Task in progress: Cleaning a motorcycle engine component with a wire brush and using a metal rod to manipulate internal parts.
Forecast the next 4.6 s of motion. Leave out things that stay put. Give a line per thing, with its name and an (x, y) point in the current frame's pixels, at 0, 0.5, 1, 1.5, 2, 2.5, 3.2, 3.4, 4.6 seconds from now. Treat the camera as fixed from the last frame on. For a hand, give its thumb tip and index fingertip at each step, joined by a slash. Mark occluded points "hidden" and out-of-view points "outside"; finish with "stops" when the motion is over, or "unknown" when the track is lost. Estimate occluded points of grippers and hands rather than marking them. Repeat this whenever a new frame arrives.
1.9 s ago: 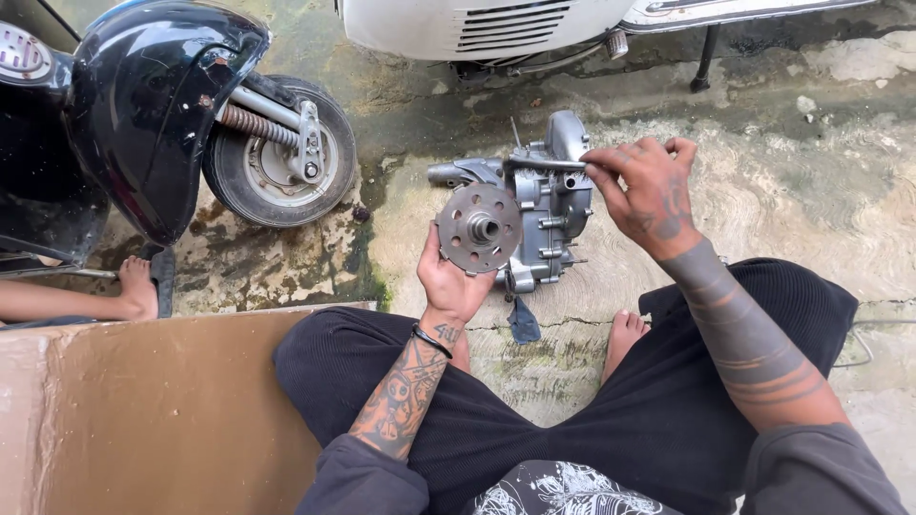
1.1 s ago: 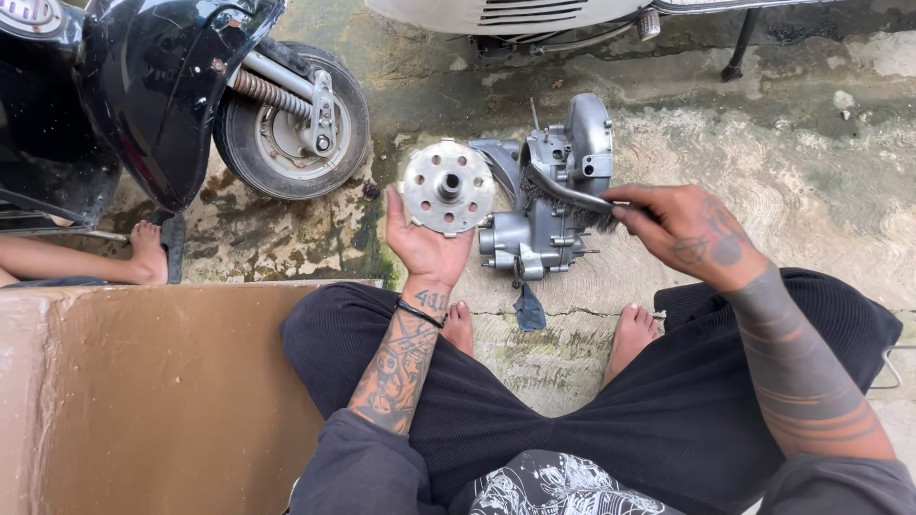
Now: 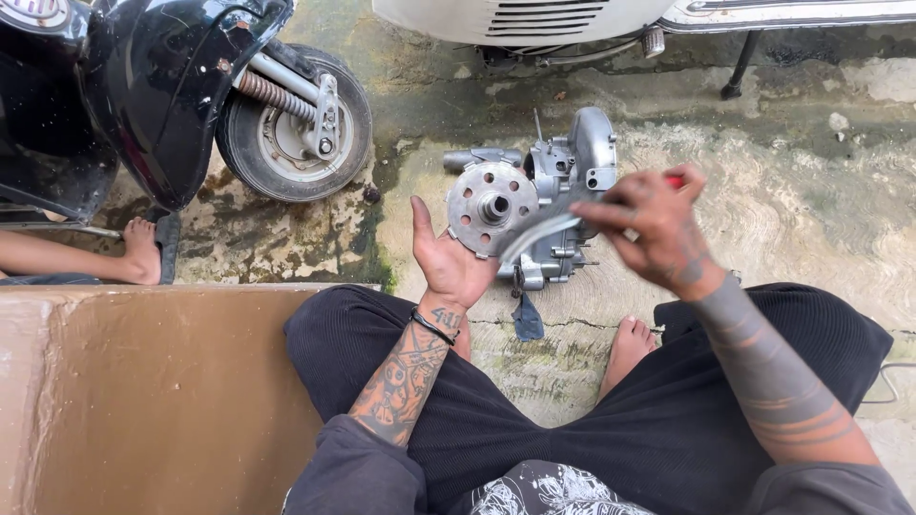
wire brush with red handle: (580, 217) (587, 203) (585, 216) (579, 216) (582, 218) (590, 208) (597, 201) (601, 197) (592, 205)
left hand: (410, 193)/(480, 173) (412, 196)/(482, 176) (416, 194)/(481, 182) (420, 192)/(488, 182) (422, 194)/(487, 183) (421, 200)/(496, 177) (441, 206)/(492, 194) (443, 210)/(491, 194) (448, 196)/(485, 188)
right hand: (590, 222)/(575, 213) (602, 209)/(588, 202) (599, 218)/(582, 213) (593, 216)/(581, 211) (593, 216)/(581, 213) (601, 208)/(591, 204) (608, 204)/(603, 198) (614, 203)/(608, 197) (607, 203)/(598, 200)

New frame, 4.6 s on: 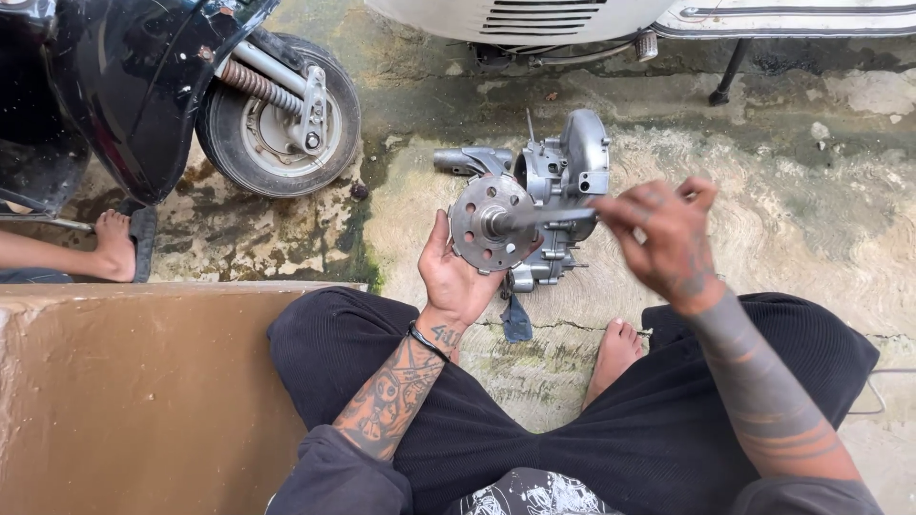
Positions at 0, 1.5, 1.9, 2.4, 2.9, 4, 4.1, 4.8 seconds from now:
round perforated metal clutch plate: (492, 222) (502, 227) (512, 235) (516, 238) (516, 238) (527, 255) stops
wire brush with red handle: (587, 213) (631, 174) (581, 204) (577, 208) (571, 209) (603, 206) (592, 215) (598, 217)
left hand: (440, 201)/(480, 194) (451, 214)/(504, 189) (473, 216)/(506, 203) (480, 217)/(514, 202) (477, 217)/(516, 205) (496, 230)/(539, 220) (497, 232)/(539, 223) (499, 234)/(541, 230)
right hand: (602, 211)/(593, 207) (639, 169)/(630, 163) (589, 205)/(585, 201) (583, 205)/(577, 202) (577, 208)/(571, 206) (608, 200)/(603, 195) (590, 220)/(581, 213) (604, 212)/(593, 210)

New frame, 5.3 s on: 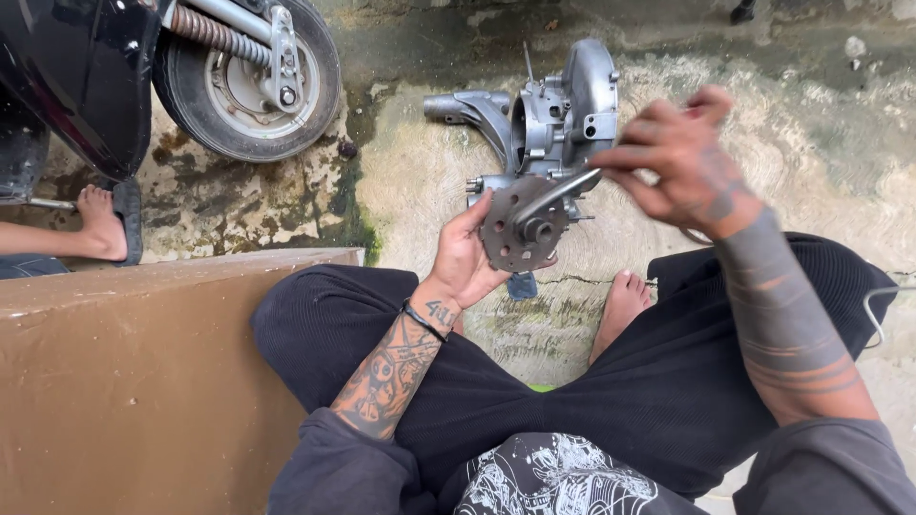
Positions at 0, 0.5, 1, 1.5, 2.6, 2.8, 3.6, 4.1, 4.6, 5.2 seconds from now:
wire brush with red handle: (595, 173) (565, 184) (554, 196) (566, 200) (538, 227) (569, 188) (576, 187) (585, 178) (597, 166) (736, 43)
left hand: (491, 191)/(538, 186) (482, 188)/(534, 184) (479, 190)/(532, 179) (487, 201)/(536, 193) (489, 207)/(533, 201) (488, 212)/(527, 203) (495, 215)/(528, 205) (500, 218)/(536, 208) (493, 209)/(531, 199) (459, 191)/(519, 166)
right hand: (596, 172)/(587, 163) (570, 183)/(565, 179) (563, 190)/(560, 191) (580, 196)/(563, 194) (553, 229)/(533, 217) (587, 189)/(566, 180) (593, 191)/(570, 175) (599, 178)/(583, 168) (604, 158)/(593, 152) (748, 42)/(745, 36)

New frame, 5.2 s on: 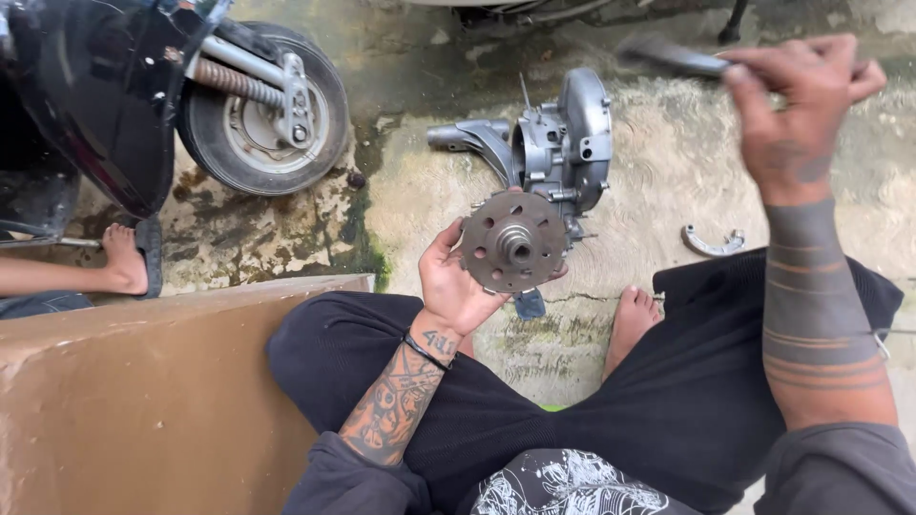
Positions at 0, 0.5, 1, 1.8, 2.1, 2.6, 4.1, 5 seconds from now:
round perforated metal clutch plate: (514, 242) (449, 205) (473, 202) (475, 200) (482, 200) (478, 199) (468, 210) (460, 203)
wire brush with red handle: (716, 67) (603, 171) (545, 235) (590, 176) (566, 198) (589, 168) (544, 216) (551, 230)
left hand: (462, 215)/(517, 189) (411, 203)/(425, 189) (444, 198)/(460, 185) (440, 195)/(449, 181) (447, 195)/(460, 179) (441, 192)/(451, 184) (436, 206)/(449, 186) (423, 209)/(436, 186)
right hand: (727, 66)/(724, 61) (613, 189)/(602, 170) (558, 255)/(552, 235) (602, 191)/(590, 163) (578, 217)/(566, 176) (600, 194)/(590, 156) (563, 229)/(545, 204) (567, 242)/(549, 216)

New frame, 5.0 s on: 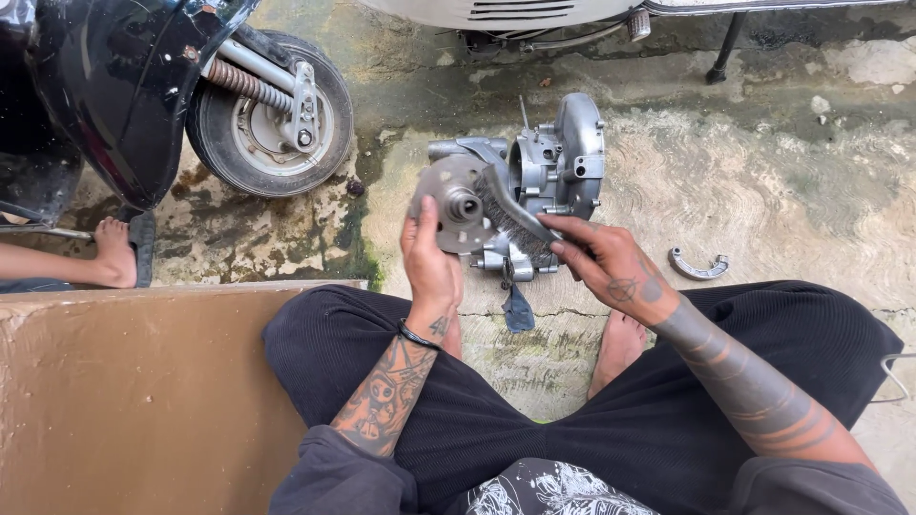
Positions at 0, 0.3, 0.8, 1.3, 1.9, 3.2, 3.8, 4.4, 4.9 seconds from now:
round perforated metal clutch plate: (458, 205) (491, 229) (487, 224) (479, 218) (493, 227) (501, 230) (465, 205) (498, 225) (475, 211)
wire brush with red handle: (542, 233) (550, 214) (554, 221) (550, 228) (552, 212) (549, 200) (543, 214) (563, 190) (555, 202)
left hand: (422, 208)/(436, 187) (464, 215)/(480, 205) (459, 209)/(478, 199) (449, 204)/(467, 189) (467, 217)/(486, 202) (471, 216)/(483, 200) (433, 202)/(442, 183) (466, 213)/(476, 198) (440, 200)/(452, 188)
right hand: (557, 246)/(541, 220) (567, 231)/(553, 200) (569, 234)/(553, 208) (567, 240)/(550, 216) (562, 229)/(551, 199) (564, 216)/(552, 189) (553, 226)/(542, 200) (575, 206)/(565, 179) (560, 219)/(552, 189)

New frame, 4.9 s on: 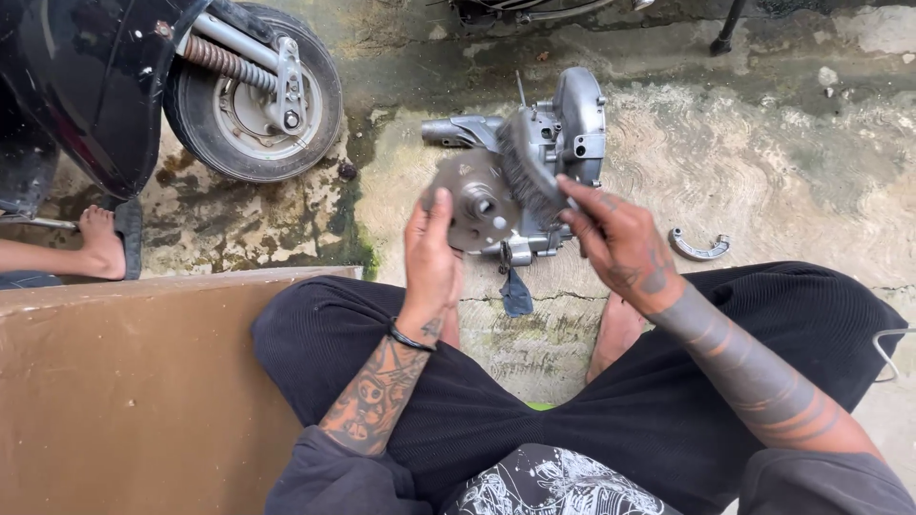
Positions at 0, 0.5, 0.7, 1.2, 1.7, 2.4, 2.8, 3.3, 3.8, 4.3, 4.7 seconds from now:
round perforated metal clutch plate: (474, 202) (475, 205) (478, 206) (477, 197) (495, 209) (513, 215) (499, 212) (495, 215) (498, 206) (486, 202) (488, 202)
wire brush with red handle: (558, 192) (557, 193) (560, 194) (678, 103) (688, 116) (644, 142) (626, 165) (624, 168) (607, 181) (606, 183) (597, 208)
left hand: (436, 192)/(449, 178) (438, 197)/(449, 181) (442, 196)/(451, 181) (436, 192)/(446, 168) (455, 203)/(474, 182) (502, 228)/(483, 195) (492, 218)/(485, 190) (483, 215)/(486, 196) (496, 214)/(486, 193) (488, 210)/(479, 197) (487, 209)/(482, 195)
right hand: (563, 209)/(555, 178) (567, 210)/(558, 181) (568, 213)/(562, 184) (680, 122)/(676, 89) (688, 144)/(698, 120) (662, 158)/(655, 140) (642, 173)/(634, 160) (641, 182)/(632, 163) (623, 199)/(615, 181) (616, 200)/(606, 181) (607, 227)/(593, 217)

